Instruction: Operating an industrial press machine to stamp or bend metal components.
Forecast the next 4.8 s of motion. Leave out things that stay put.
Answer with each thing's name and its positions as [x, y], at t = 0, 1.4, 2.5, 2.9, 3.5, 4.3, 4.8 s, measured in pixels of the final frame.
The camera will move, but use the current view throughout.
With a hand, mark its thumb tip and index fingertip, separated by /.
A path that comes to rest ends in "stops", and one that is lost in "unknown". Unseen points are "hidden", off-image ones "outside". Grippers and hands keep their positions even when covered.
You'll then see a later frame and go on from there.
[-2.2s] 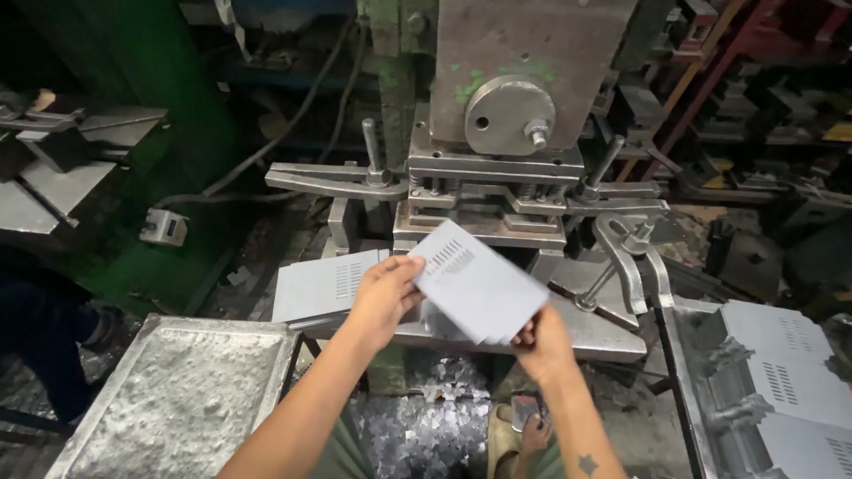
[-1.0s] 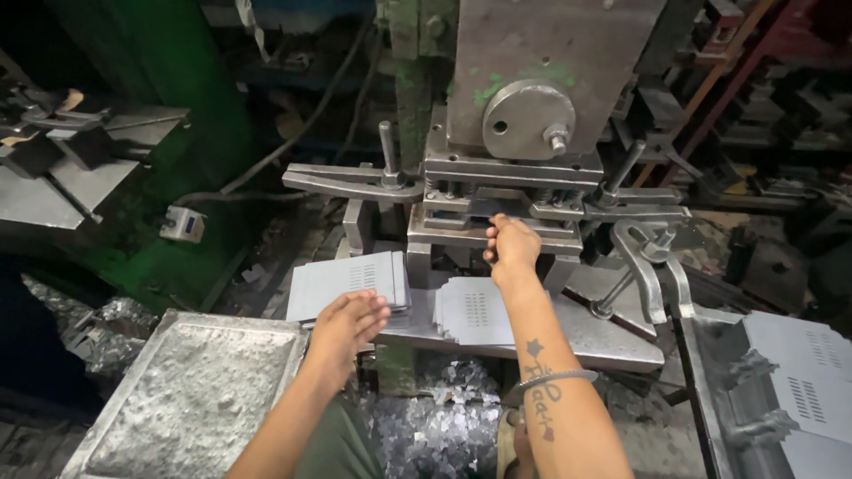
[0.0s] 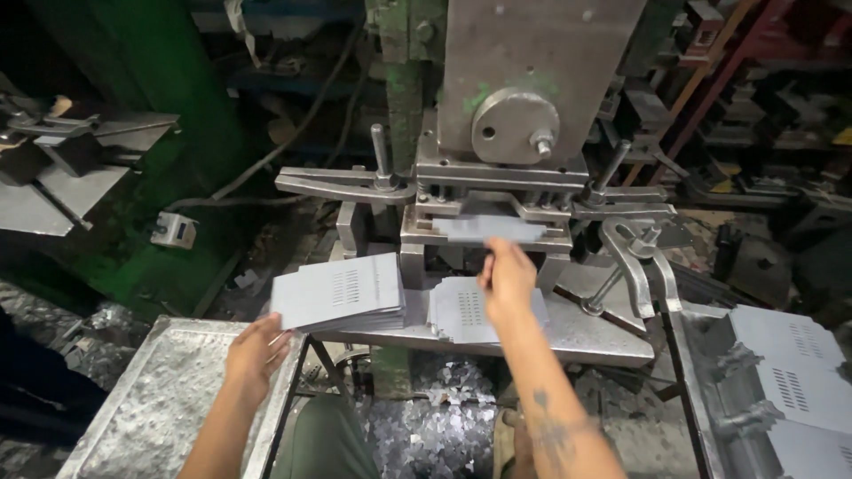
gray slotted metal plate: [489, 230] [480, 308] stops
gray slotted metal plate: [324, 294] [498, 232] [491, 210] [498, 233] [495, 289] [489, 223] [497, 204]
left hand: [273, 320]/[278, 318] [426, 242]/[443, 253] [350, 411]/[359, 406] [383, 353]/[395, 348] [421, 281]/[432, 287] [427, 259]/[443, 270] [357, 385]/[369, 385]
right hand: [494, 243]/[491, 244] [488, 247]/[481, 250] [489, 220]/[483, 221] [514, 246]/[507, 254] [529, 325]/[519, 318] [484, 239]/[483, 242] [488, 216]/[481, 217]

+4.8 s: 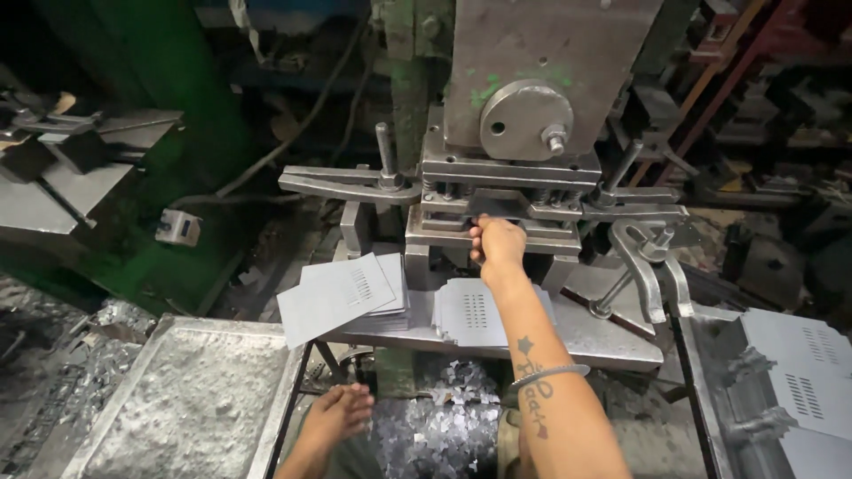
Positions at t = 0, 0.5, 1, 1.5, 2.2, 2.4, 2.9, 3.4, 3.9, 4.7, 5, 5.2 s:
gray slotted metal plate: [495, 209] [498, 210] [493, 217] [488, 286] [481, 321] stops
gray slotted metal plate: [335, 299] [335, 299] [335, 299] [335, 299] [428, 269] [493, 254] [491, 213] [489, 209] [493, 210] [487, 255] [459, 358] [468, 329]
left hand: [351, 391]/[364, 391] [339, 405]/[355, 407] [335, 409]/[344, 403] [312, 394]/[332, 394] [370, 292]/[380, 288] [437, 260]/[443, 267] [383, 344]/[397, 345] [363, 367]/[379, 367] [348, 391]/[362, 392] [324, 415]/[333, 406] [386, 314]/[413, 319] [419, 296]/[428, 302]
right hand: [485, 218]/[478, 219] [494, 219]/[487, 221] [493, 222]/[488, 227] [497, 316]/[497, 325] [483, 338]/[473, 325] [489, 293]/[479, 288] [483, 224]/[478, 226] [490, 220]/[483, 220] [494, 220]/[486, 222] [508, 274]/[504, 287] [505, 354]/[506, 361] [529, 314]/[506, 326]

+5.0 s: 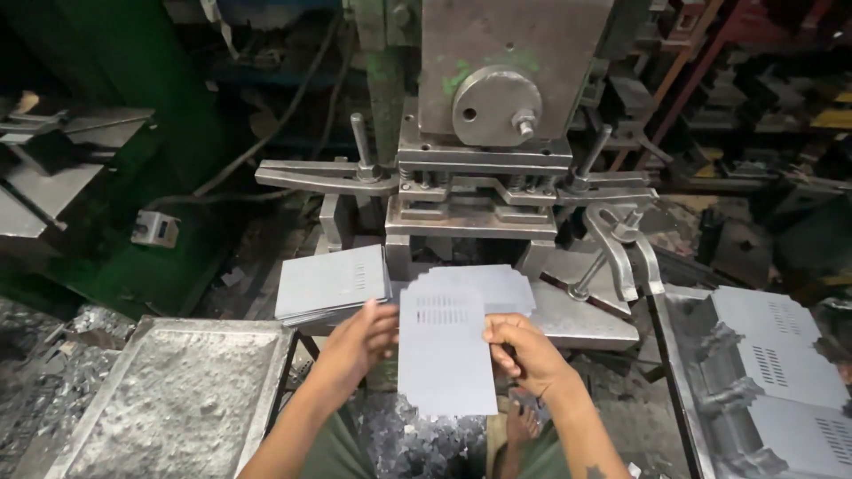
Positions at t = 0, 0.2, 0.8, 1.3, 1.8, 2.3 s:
gray slotted metal plate: [446, 342] [454, 313] [462, 211] [476, 196] stops
left hand: [370, 300]/[399, 305] [403, 281]/[412, 287] [417, 268]/[424, 275] [332, 408]/[342, 404] [326, 410]/[337, 406] [325, 415]/[331, 408]
right hand: [490, 335]/[491, 342] [513, 295]/[491, 308] [463, 218]/[464, 221] [468, 207]/[463, 207] [471, 207]/[463, 208] [477, 212]/[472, 212]

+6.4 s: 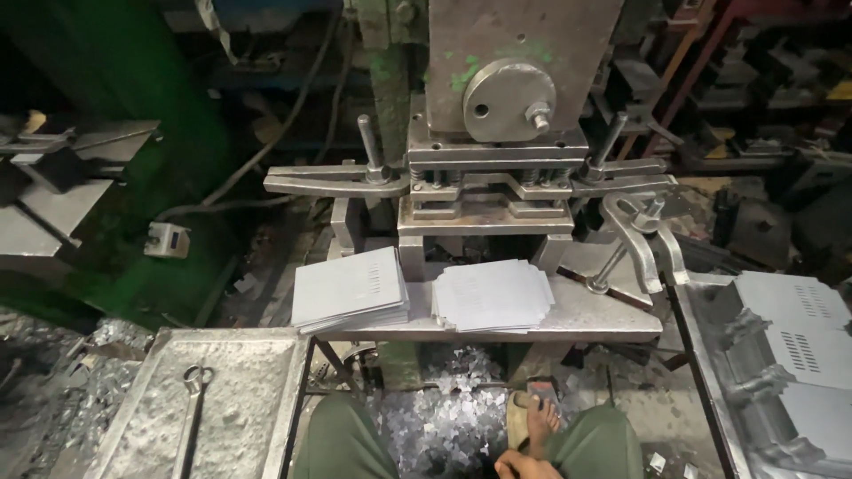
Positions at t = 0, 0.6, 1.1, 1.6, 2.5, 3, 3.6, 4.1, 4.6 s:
gray slotted metal plate: [346, 285] [346, 285] [346, 285] [346, 285] [405, 262] [471, 215] [480, 200] [480, 204] [482, 244]

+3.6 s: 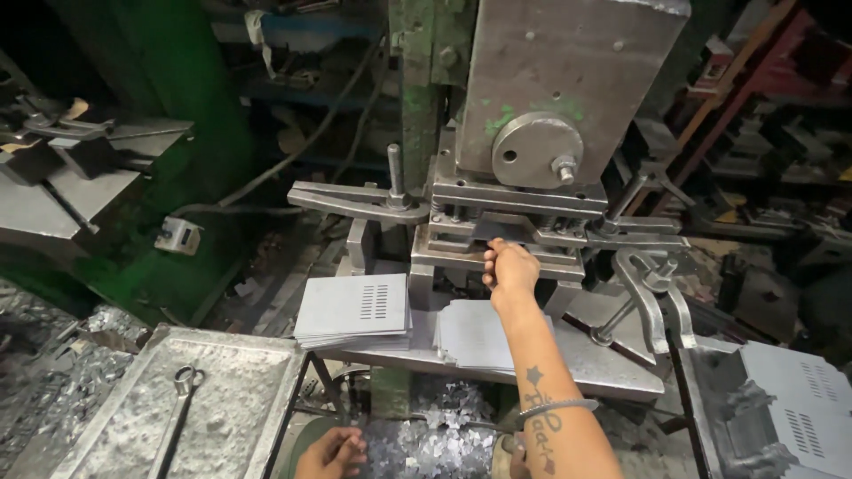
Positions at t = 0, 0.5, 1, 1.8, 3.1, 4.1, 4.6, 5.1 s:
gray slotted metal plate: [503, 233] [503, 237] [502, 278] [497, 268] [500, 237] [491, 327] [476, 334] [476, 334]
gray slotted metal plate: [351, 306] [351, 306] [351, 306] [351, 306] [351, 306] [351, 306] [332, 310] [443, 291]
left hand: [354, 442]/[358, 435] [347, 435]/[352, 429] [367, 399]/[379, 393] [448, 267]/[452, 272] [350, 434]/[362, 427] [261, 332]/[277, 335] [259, 327]/[268, 334] [377, 306]/[385, 303]
right hand: [500, 241]/[494, 242] [501, 243]/[493, 245] [524, 299]/[518, 311] [490, 292]/[479, 292] [493, 245]/[487, 245] [498, 355]/[492, 356] [492, 381]/[482, 396] [463, 352]/[458, 333]

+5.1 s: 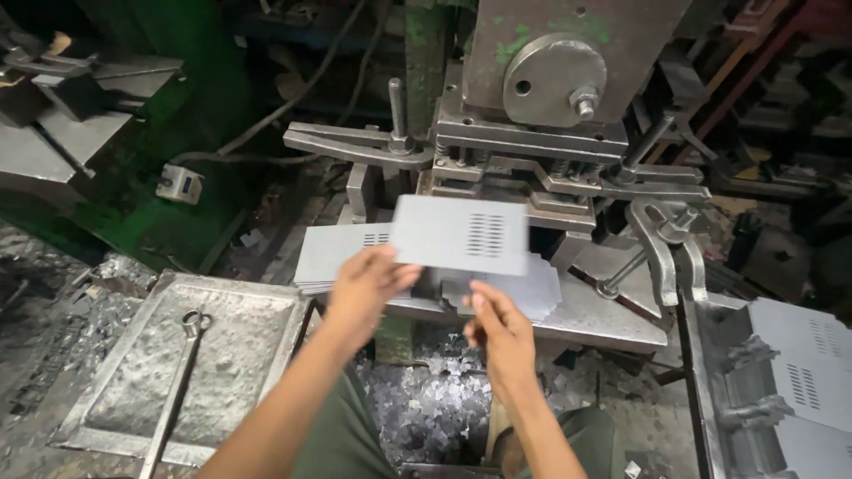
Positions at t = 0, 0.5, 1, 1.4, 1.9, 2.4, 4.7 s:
gray slotted metal plate: [461, 236] [510, 191] [516, 177] [518, 177] [519, 179] [518, 180] [520, 173]
left hand: [388, 254]/[397, 251] [440, 235]/[450, 237] [363, 375]/[368, 371] [357, 375]/[366, 371] [340, 371]/[352, 366] [340, 370]/[349, 364] unknown
right hand: [477, 302]/[472, 283] [508, 202]/[501, 202] [498, 188]/[493, 187] [510, 189]/[507, 188] stops

